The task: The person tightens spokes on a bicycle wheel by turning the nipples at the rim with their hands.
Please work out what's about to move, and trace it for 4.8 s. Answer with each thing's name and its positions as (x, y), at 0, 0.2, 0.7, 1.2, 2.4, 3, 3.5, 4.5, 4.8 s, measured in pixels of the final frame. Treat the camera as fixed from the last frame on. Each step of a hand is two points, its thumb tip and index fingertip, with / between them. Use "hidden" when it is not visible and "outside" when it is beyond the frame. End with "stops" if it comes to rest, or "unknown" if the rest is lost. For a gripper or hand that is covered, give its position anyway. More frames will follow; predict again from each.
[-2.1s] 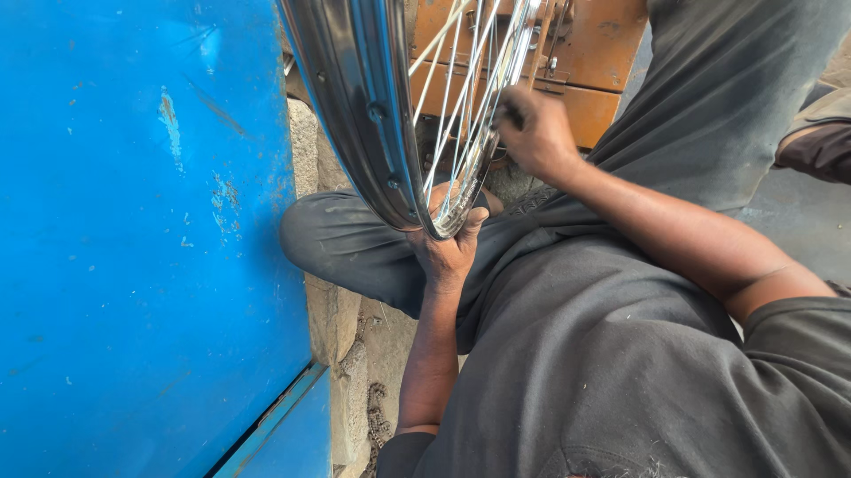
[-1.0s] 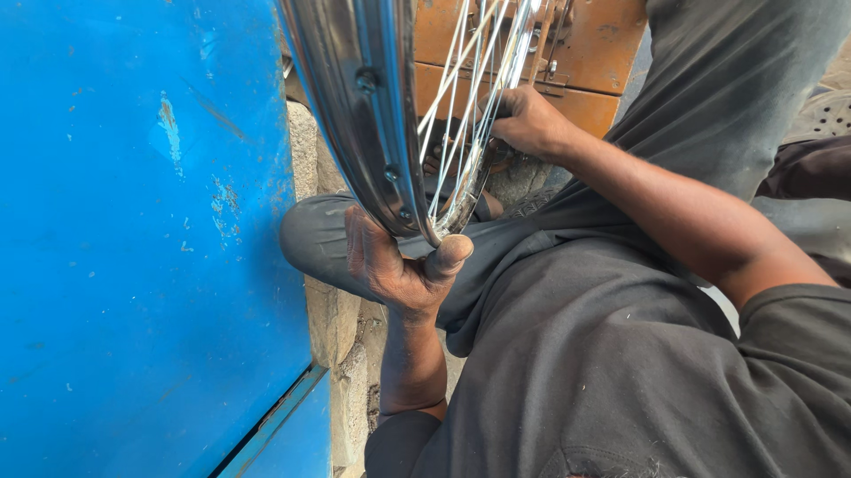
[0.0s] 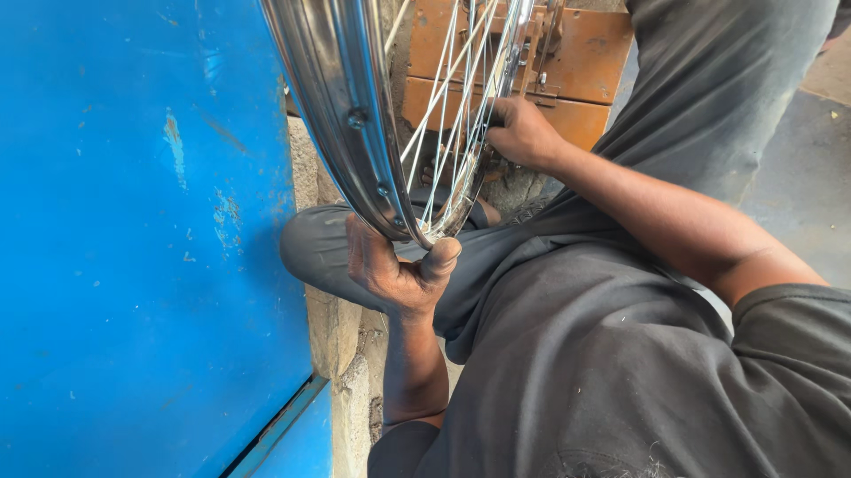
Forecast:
chrome spoked bicycle wheel: (406, 106) (403, 104) (409, 83) (418, 64) (389, 103) stops
small round metal spoke wrench: (488, 117) (490, 118) (537, 112) (542, 115) (538, 96) hidden hidden hidden hidden
left hand: (459, 247)/(410, 217) (420, 273)/(404, 205) (348, 85)/outside (452, 134)/(447, 92) (491, 212)/(444, 179) (492, 211)/(453, 183) stops
right hand: (488, 133)/(473, 124) (491, 121)/(496, 105) (538, 105)/(543, 100) (545, 106)/(548, 101) (544, 86)/(547, 81) (519, 157)/(531, 149) (518, 158)/(528, 155) stops

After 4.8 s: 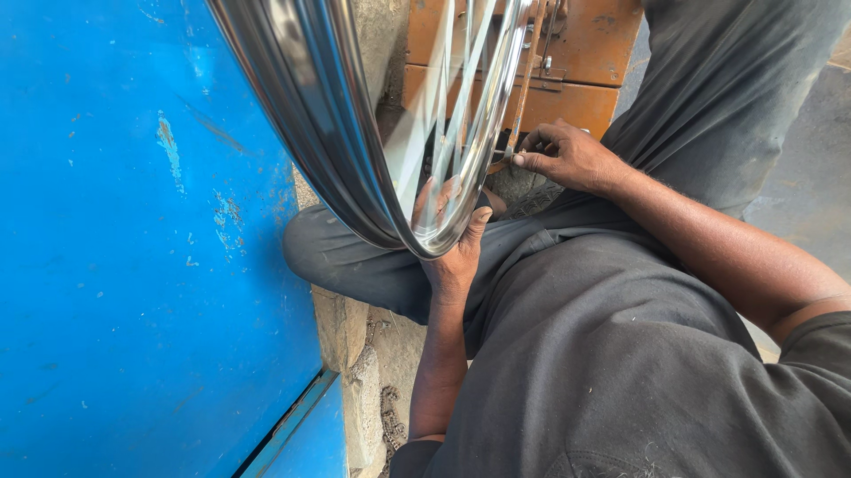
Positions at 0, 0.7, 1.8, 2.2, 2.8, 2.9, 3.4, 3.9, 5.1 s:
small round metal spoke wrench: hidden (540, 128) (485, 118) (511, 97) (484, 145) (483, 145) (488, 130) (503, 131) (492, 137)
left hand: (490, 213)/(455, 184) (491, 224)/(460, 194) (477, 239)/(441, 215) (486, 225)/(458, 197) (492, 215)/(463, 191) (490, 217)/(461, 193) (489, 218)/(460, 192) (462, 263)/(412, 227) (456, 271)/(417, 216)
right hand: (519, 160)/(531, 152) (536, 135)/(536, 123) (479, 133)/(470, 129) (517, 97)/(516, 91) (485, 154)/(479, 131) (484, 156)/(478, 140) (491, 135)/(493, 122) (507, 136)/(500, 118) (487, 149)/(501, 133)

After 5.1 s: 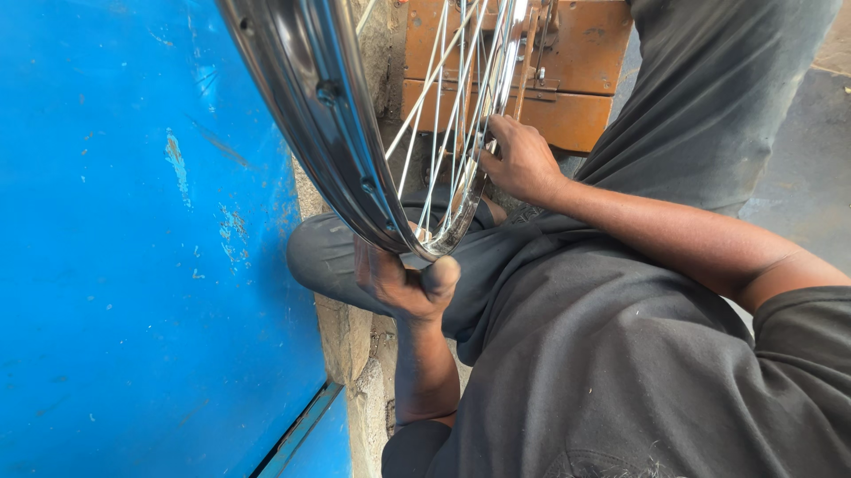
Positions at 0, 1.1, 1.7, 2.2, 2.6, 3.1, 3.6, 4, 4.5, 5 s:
chrome spoked bicycle wheel: (388, 109) (389, 89) (396, 101) (385, 99) (389, 102) (391, 104) (388, 103) (387, 101) (380, 109) (378, 110)
small round metal spoke wrench: (484, 143) (480, 135) (498, 111) (487, 124) (483, 125) (491, 119) (485, 125) (481, 131) (483, 120) (517, 103)
left hand: (448, 270)/(409, 219) (479, 146)/(465, 123) (469, 141)/(452, 119) (477, 157)/(464, 126) (469, 157)/(458, 132) (474, 164)/(468, 147) (472, 163)/(463, 142) (430, 161)/(437, 151) (321, 266)/(353, 157) (302, 159)/(349, 55)
right hand: (479, 155)/(492, 139) (478, 143)/(489, 149) (494, 107)/(495, 100) (490, 123)/(492, 113) (482, 140)/(475, 120) (491, 121)/(492, 110) (487, 127)/(490, 121) (482, 145)/(481, 114) (482, 124)/(482, 113) (521, 94)/(522, 89)

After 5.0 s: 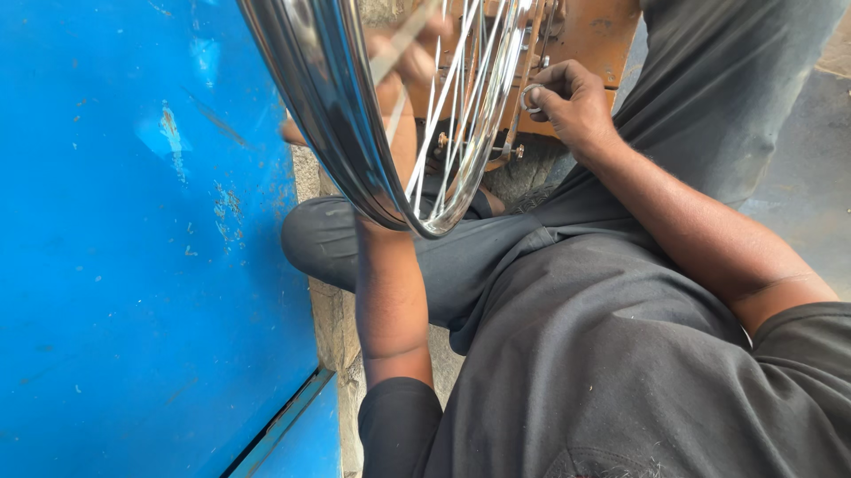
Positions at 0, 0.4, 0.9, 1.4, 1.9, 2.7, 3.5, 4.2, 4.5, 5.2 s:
chrome spoked bicycle wheel: (396, 93) (381, 94) (371, 95) (363, 95) (364, 94) (376, 77) (384, 91) stops
small round metal spoke wrench: (531, 98) (535, 93) (539, 94) (541, 93) (543, 93) (545, 89) (485, 138) stops
left hand: (317, 139)/(371, 35) (388, 152)/(394, 122) (471, 203)/(449, 178) (492, 199)/(456, 176) (489, 199)/(455, 174) (476, 234)/(425, 201) (457, 126)/(471, 126) (490, 132)/(483, 147) (478, 122)/(488, 130) (484, 128)/(482, 145)
right hand: (536, 89)/(537, 84) (541, 82)/(544, 76) (545, 82)/(547, 78) (547, 82)/(547, 77) (550, 82)/(549, 78) (550, 77)/(552, 74) (489, 138)/(489, 129) (491, 137)/(483, 120) (492, 135)/(496, 122) (488, 138)/(482, 125)

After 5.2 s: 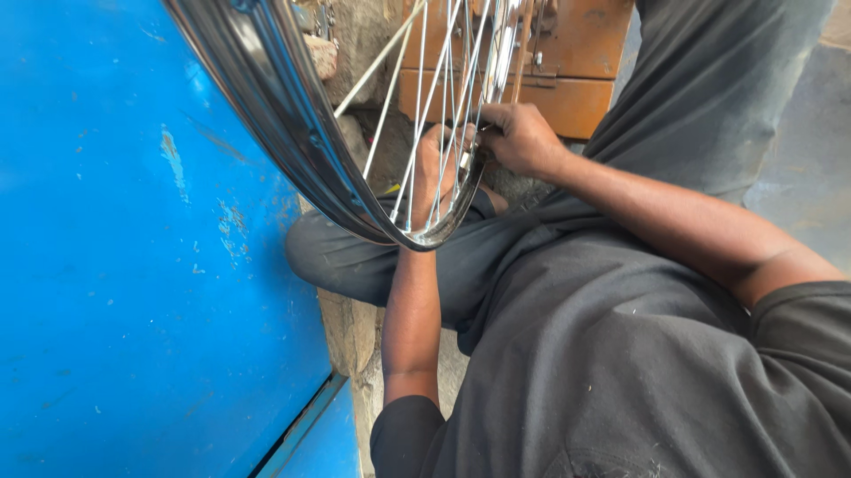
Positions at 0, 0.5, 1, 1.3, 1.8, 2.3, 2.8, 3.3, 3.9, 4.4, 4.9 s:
small round metal spoke wrench: (479, 130) (475, 132) (489, 110) (491, 117) (481, 128) (480, 127) (480, 127) (478, 131) (482, 110) (515, 84) (525, 86)
left hand: (473, 127)/(472, 143) (468, 123)/(467, 149) (472, 123)/(461, 118) (459, 118)/(460, 124) (476, 126)/(469, 113) (481, 134)/(462, 114) (469, 116)/(462, 113) (459, 113)/(460, 107) (377, 107)/(396, 29) (331, 101)/(361, 35) (398, 135)/(415, 129)
right hand: (478, 136)/(472, 123) (476, 140)/(482, 127) (491, 115)/(492, 101) (492, 118)/(493, 98) (476, 133)/(479, 113) (476, 126)/(472, 128) (480, 131)/(484, 117) (476, 139)/(485, 120) (482, 116)/(482, 97) (515, 80)/(520, 80) (525, 83)/(529, 83)

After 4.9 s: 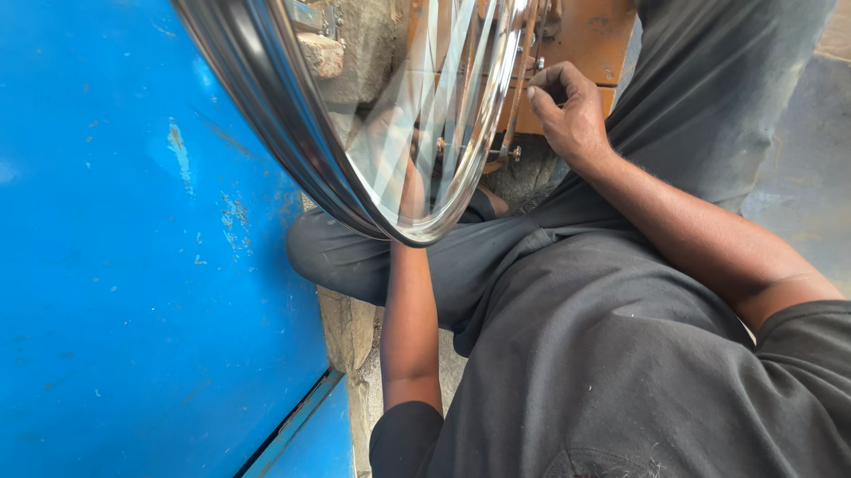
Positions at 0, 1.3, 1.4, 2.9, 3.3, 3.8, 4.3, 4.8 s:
left hand: (405, 139)/(422, 134) (434, 156)/(441, 151) (435, 157)/(445, 153) (442, 157)/(445, 148) (441, 160)/(444, 149) (444, 160)/(445, 147) (439, 164)/(442, 150) (441, 158)/(450, 152)
right hand: (532, 90)/(536, 90) (516, 157)/(528, 141) (516, 158)/(527, 141) (517, 149)/(530, 143) (518, 149)/(530, 143) (516, 153)/(529, 149) (521, 138)/(531, 143) (522, 136)/(533, 143)

